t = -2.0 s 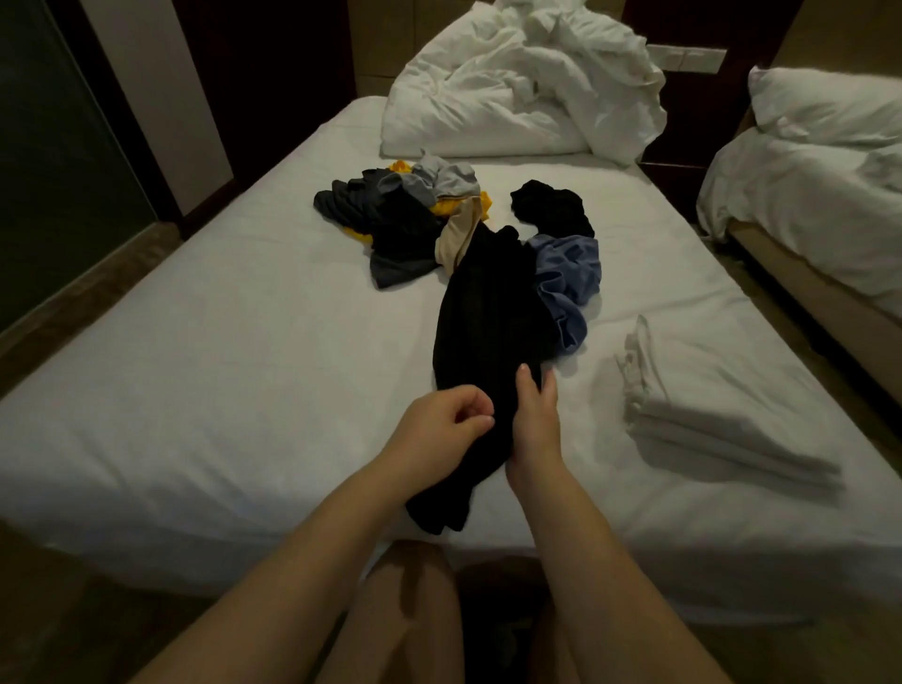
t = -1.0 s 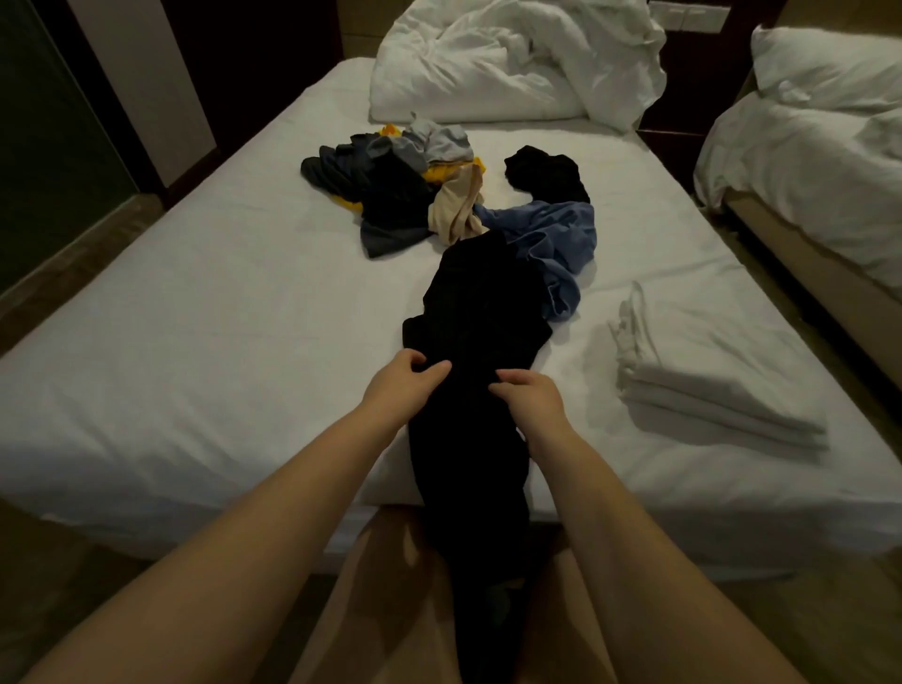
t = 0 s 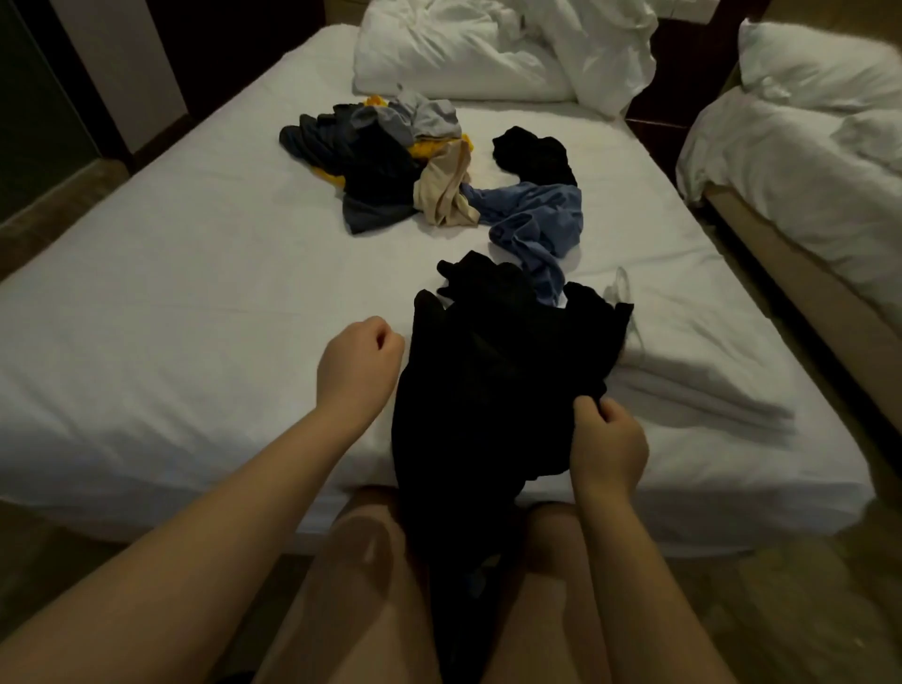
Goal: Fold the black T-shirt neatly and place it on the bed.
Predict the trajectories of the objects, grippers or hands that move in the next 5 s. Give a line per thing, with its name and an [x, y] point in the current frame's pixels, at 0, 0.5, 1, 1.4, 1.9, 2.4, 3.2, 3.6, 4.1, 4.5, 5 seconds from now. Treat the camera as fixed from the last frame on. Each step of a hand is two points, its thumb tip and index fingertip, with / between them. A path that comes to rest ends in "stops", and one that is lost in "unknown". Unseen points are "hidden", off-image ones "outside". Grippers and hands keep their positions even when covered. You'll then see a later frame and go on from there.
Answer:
black T-shirt with smiley print: [482, 402] [485, 403] [464, 430] [485, 382] [598, 46] [627, 76] [542, 99] [492, 186] [463, 196] [494, 151] [528, 251]
left hand: [385, 333]/[383, 355] [457, 311]/[429, 306] [437, 274]/[449, 305] [431, 232]/[444, 217] outside outside outside outside outside outside outside
right hand: [587, 402]/[591, 428] [526, 335]/[530, 311] [466, 350]/[515, 286] [527, 226]/[536, 235] outside unknown

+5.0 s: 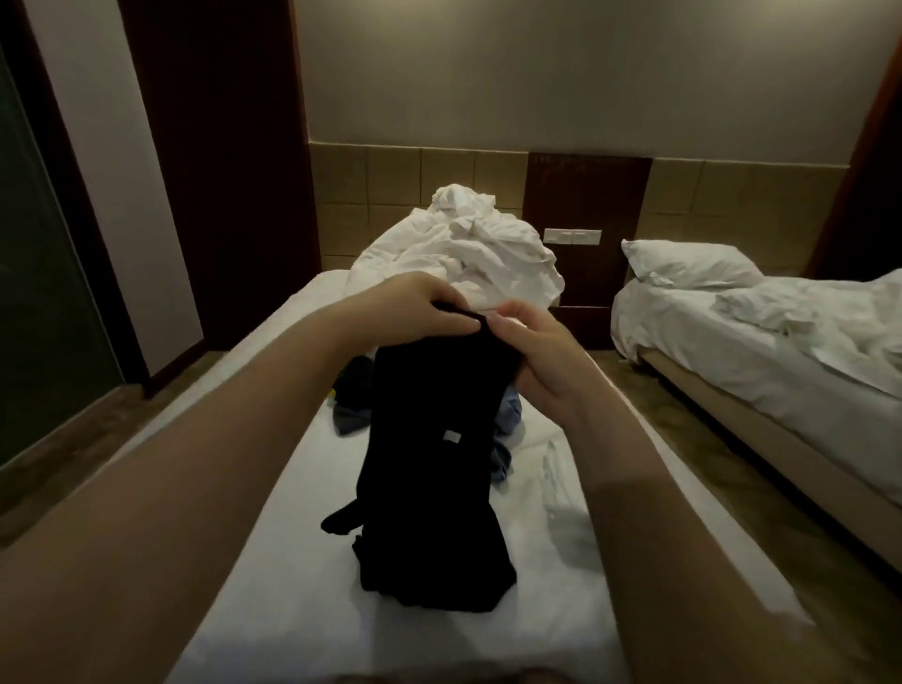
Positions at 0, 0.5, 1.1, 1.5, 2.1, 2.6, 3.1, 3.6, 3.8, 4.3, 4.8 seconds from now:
black T-shirt with smiley print: [434, 465] [439, 533] [384, 483] [371, 445] [396, 402] [465, 396] [457, 382] [450, 362] [463, 366] [501, 261] [465, 163]
left hand: [482, 323]/[479, 326] [505, 394]/[498, 371] [417, 315]/[416, 306] [401, 277]/[402, 272] [363, 213]/[365, 211] [385, 221]/[385, 230] [345, 195]/[350, 194] [338, 182]/[356, 199] [342, 151]/[357, 161] outside outside
right hand: [483, 320]/[482, 318] [484, 367]/[478, 374] [427, 389]/[413, 394] [428, 333]/[414, 339] [483, 368]/[472, 361] [558, 259]/[539, 272] [551, 251]/[528, 260] [560, 165]/[542, 174] [598, 129]/[600, 150] outside outside

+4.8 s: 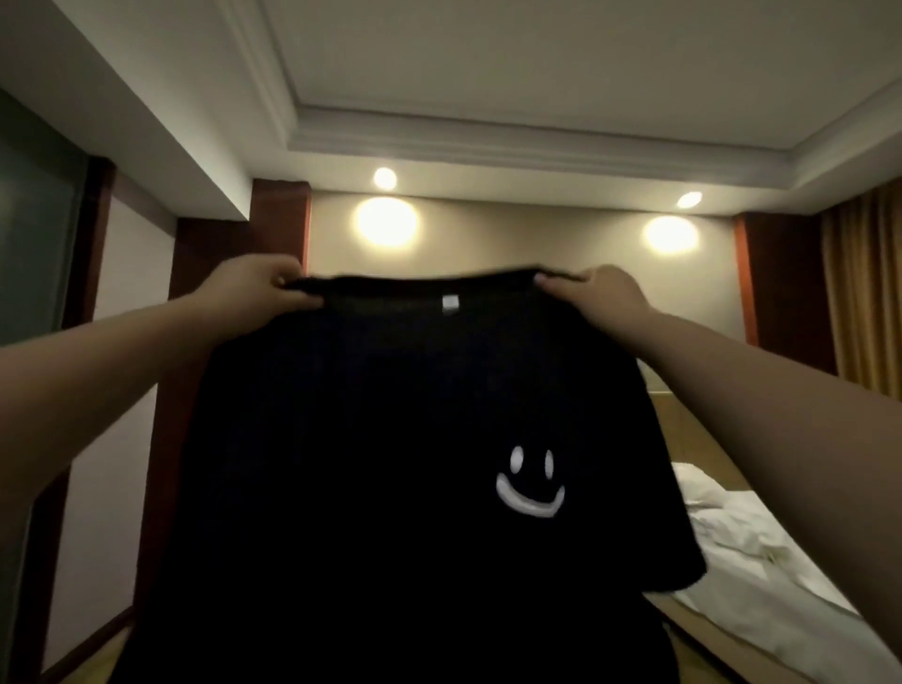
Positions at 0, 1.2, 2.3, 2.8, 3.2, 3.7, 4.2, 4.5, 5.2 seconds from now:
black T-shirt with smiley print: [423, 494] outside outside outside [458, 606] [517, 561] [540, 586] [531, 587] [478, 596]
left hand: [318, 293]/[305, 297] [445, 642]/[445, 656] [434, 663]/[457, 651] [432, 569]/[432, 545] [446, 485]/[450, 489] [420, 500]/[428, 519] [380, 474]/[373, 499] [369, 469]/[358, 490] [351, 538]/[351, 536]
right hand: [536, 275]/[561, 305] [434, 655]/[426, 651] [441, 662]/[441, 633] [424, 533]/[441, 538] [432, 399]/[446, 403] [531, 298]/[534, 312] [556, 335]/[557, 344] [551, 348]/[557, 356] [502, 473]/[504, 473]

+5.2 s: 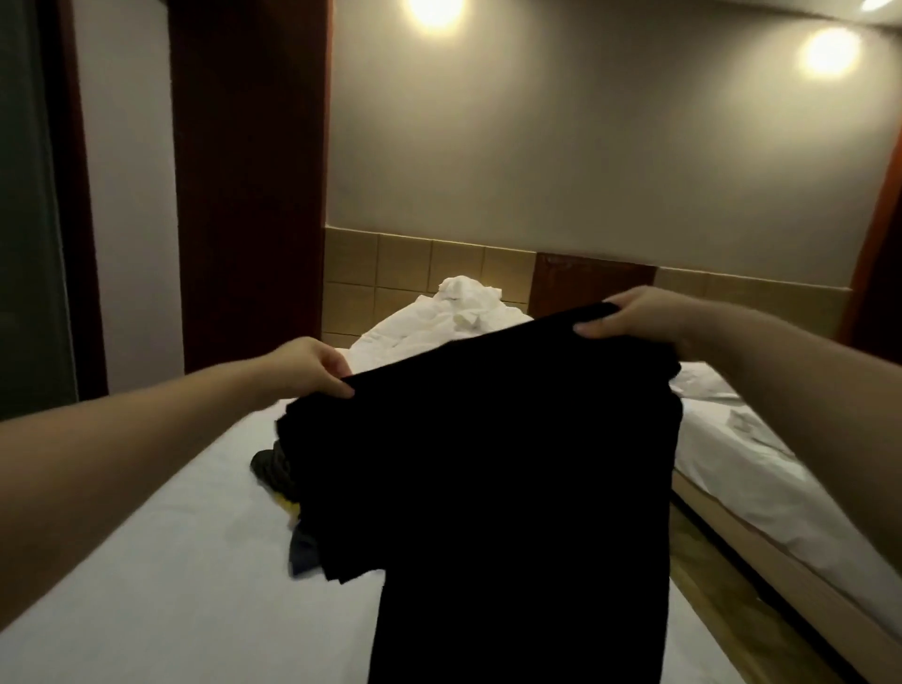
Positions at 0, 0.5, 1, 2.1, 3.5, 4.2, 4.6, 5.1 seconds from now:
black T-shirt with smiley print: [514, 487] [485, 237] outside outside outside outside outside outside
left hand: [352, 390]/[352, 388] [376, 116]/[374, 112] [204, 647]/[198, 650] outside outside outside outside outside
right hand: [576, 335]/[576, 336] [615, 60]/[616, 78] outside outside outside outside outside outside

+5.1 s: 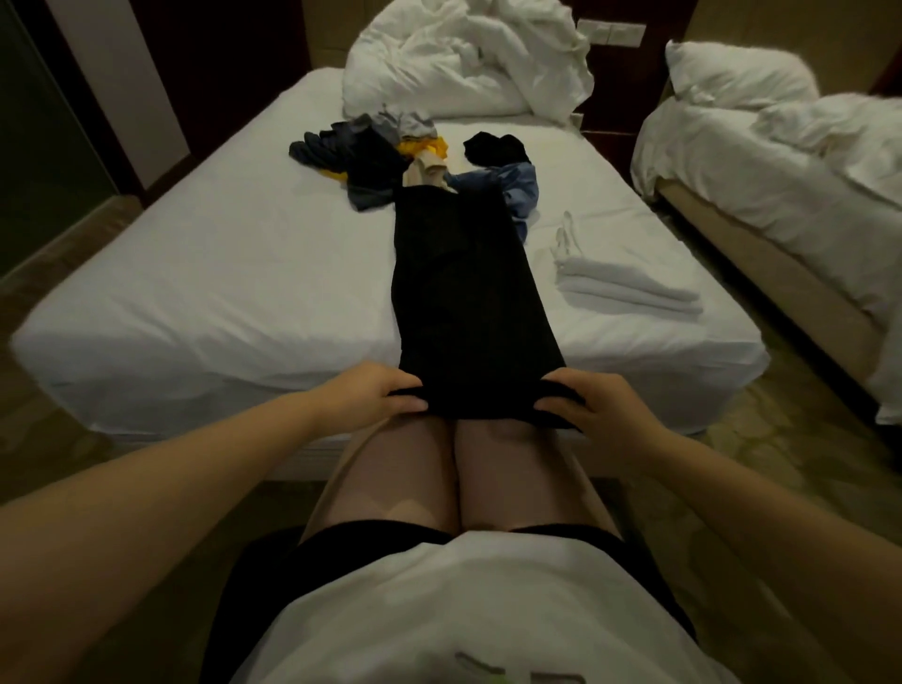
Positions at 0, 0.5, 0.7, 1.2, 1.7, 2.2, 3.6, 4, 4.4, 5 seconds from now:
black T-shirt with smiley print: [469, 307] [472, 368] [467, 361] [469, 254] [458, 284] [458, 275] [459, 293] [460, 297] [459, 282] [462, 292]
left hand: [421, 402]/[424, 399] [426, 444]/[433, 445] [430, 434]/[429, 451] [421, 225]/[429, 253] [408, 230]/[419, 246] [421, 223]/[424, 244] [409, 235]/[411, 242] [406, 240]/[410, 226] [412, 267]/[380, 245] [387, 352]/[391, 332]
right hand: [538, 401]/[531, 400] [550, 460]/[553, 468] [550, 432]/[547, 436] [511, 200]/[512, 187] [457, 213]/[459, 215] [471, 220]/[480, 202] [493, 245]/[506, 236] [511, 244]/[509, 237] [504, 267]/[531, 252] [530, 345]/[530, 327]

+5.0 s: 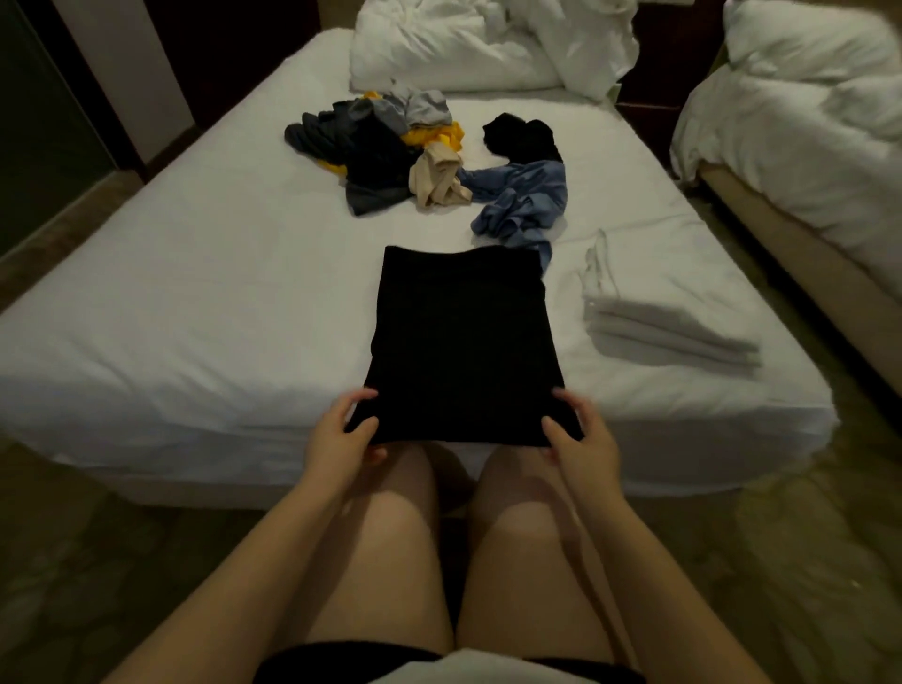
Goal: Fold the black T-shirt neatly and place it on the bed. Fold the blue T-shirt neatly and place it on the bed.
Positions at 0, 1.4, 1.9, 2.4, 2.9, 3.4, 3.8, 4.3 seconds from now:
black T-shirt with smiley print: [465, 350] [462, 336] [461, 347] [589, 276] [663, 294] [652, 292] [677, 292] [677, 292]
left hand: [373, 416]/[377, 395] [379, 265]/[387, 275] [394, 295]/[365, 289] [536, 213]/[545, 166] [623, 250]/[614, 239] [624, 252]/[606, 235] [570, 221]/[547, 183] [501, 232]/[494, 205]
right hand: [547, 417]/[549, 394] [540, 281]/[543, 291] [534, 303]/[566, 301] [670, 267]/[709, 212] [739, 275]/[772, 247] [725, 282]/[760, 247] [612, 227]/[624, 199] [508, 239]/[515, 216]

